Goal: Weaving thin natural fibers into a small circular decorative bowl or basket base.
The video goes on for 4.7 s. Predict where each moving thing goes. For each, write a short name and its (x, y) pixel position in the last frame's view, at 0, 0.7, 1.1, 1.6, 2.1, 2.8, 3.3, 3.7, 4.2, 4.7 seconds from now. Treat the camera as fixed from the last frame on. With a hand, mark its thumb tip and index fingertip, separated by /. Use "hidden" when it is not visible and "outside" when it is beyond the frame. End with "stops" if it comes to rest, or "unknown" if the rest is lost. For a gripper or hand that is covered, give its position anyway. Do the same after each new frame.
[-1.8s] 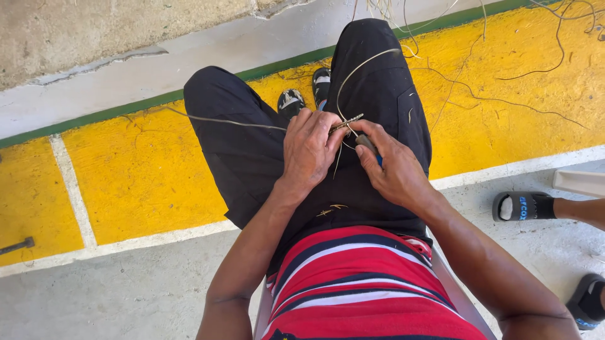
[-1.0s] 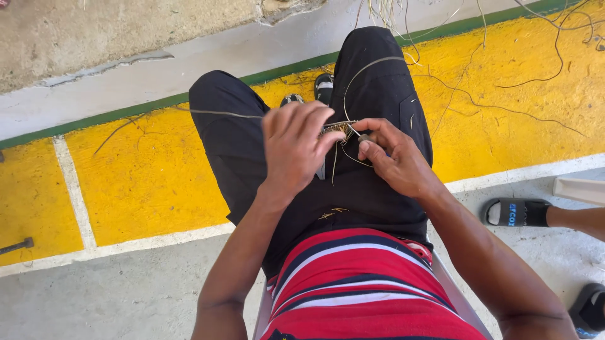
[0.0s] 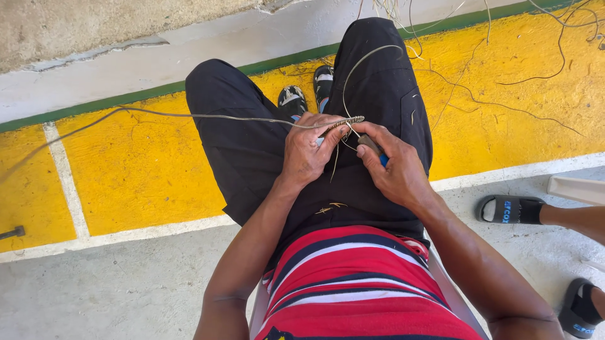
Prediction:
blue-handled awl: (371, 146) (367, 147) (368, 148) (358, 136) (354, 143) (354, 147) (357, 148) (359, 149) (357, 149) (354, 147)
thin pale weaving fiber strand: (357, 64) (360, 68) (362, 66) (359, 65) (355, 73) (357, 73) (359, 74) (359, 77) (360, 75) (360, 67)
right hand: (358, 151)/(356, 127) (357, 150)/(353, 125) (358, 150)/(353, 124) (355, 146)/(348, 126) (350, 150)/(344, 128) (351, 156)/(344, 132) (353, 154)/(345, 131) (350, 155)/(345, 133) (350, 155)/(343, 130) (349, 154)/(339, 130)

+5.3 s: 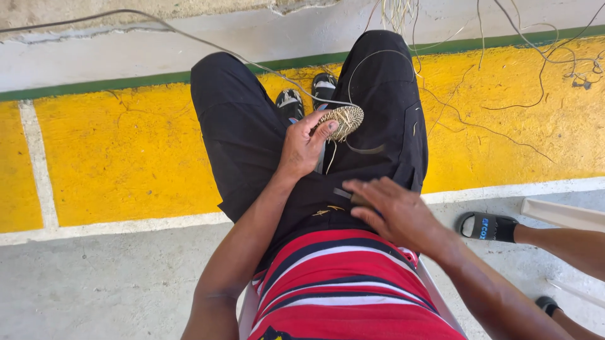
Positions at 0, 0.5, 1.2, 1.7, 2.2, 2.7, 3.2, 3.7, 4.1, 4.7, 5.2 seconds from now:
small round woven fiber base: (341, 122) (344, 133) (341, 141) (338, 146) (348, 143) (355, 135) (352, 132) (347, 134) (347, 136) (353, 135) (353, 134)
blue-handled awl: (357, 199) (365, 217) stops
thin pale weaving fiber strand: (362, 61) (368, 70) (374, 106) (369, 91) (372, 82) (362, 111) (376, 84) (379, 111) (384, 117) (364, 150) (353, 104)
left hand: (335, 122)/(335, 114) (339, 134)/(340, 124) (334, 156)/(336, 145) (325, 147)/(325, 138) (344, 141)/(345, 131) (348, 132)/(349, 125) (346, 124)/(356, 115) (344, 124)/(356, 115) (341, 128)/(356, 116) stops
right hand: (354, 209)/(347, 180) (363, 131)/(367, 119) (355, 153)/(361, 144) (359, 153)/(355, 146) (362, 140)/(360, 123) (365, 107)/(365, 108) (377, 142)/(382, 131) (362, 136)/(365, 130) (356, 133)/(361, 126) (357, 122)/(351, 116) (365, 82)/(358, 65)

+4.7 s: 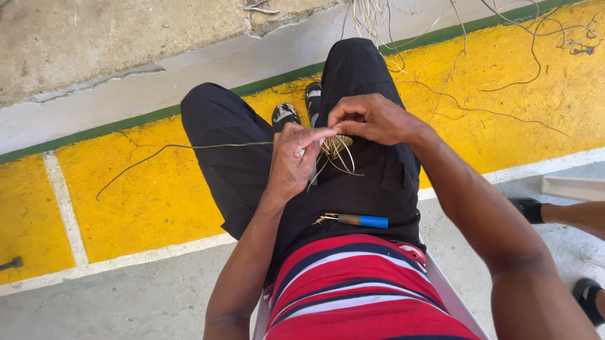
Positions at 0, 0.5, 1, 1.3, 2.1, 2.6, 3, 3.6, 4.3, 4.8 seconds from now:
small round woven fiber base: (335, 144) (335, 142) (334, 142) (331, 143) (332, 143) (333, 142) (332, 145) (325, 158) (337, 156) (333, 158)
thin pale weaving fiber strand: (349, 156) (330, 114) (276, 82) (327, 121) (346, 123) (347, 120) (350, 132) (346, 170) (365, 163) (329, 114)
left hand: (323, 139)/(334, 129) (321, 139)/(334, 128) (322, 140)/(333, 132) (322, 137)/(324, 126) (325, 132)/(329, 124) (327, 133)/(330, 124) (327, 136)/(332, 126) (328, 167)/(322, 162) (330, 158)/(332, 148) (330, 156)/(328, 147)
right hand: (337, 130)/(331, 125) (337, 92)/(328, 77) (279, 77)/(276, 73) (335, 115)/(323, 109) (349, 139)/(348, 133) (347, 136)/(348, 132) (343, 143)/(342, 135) (344, 162)/(346, 156) (346, 144)/(342, 144) (344, 153)/(341, 144)

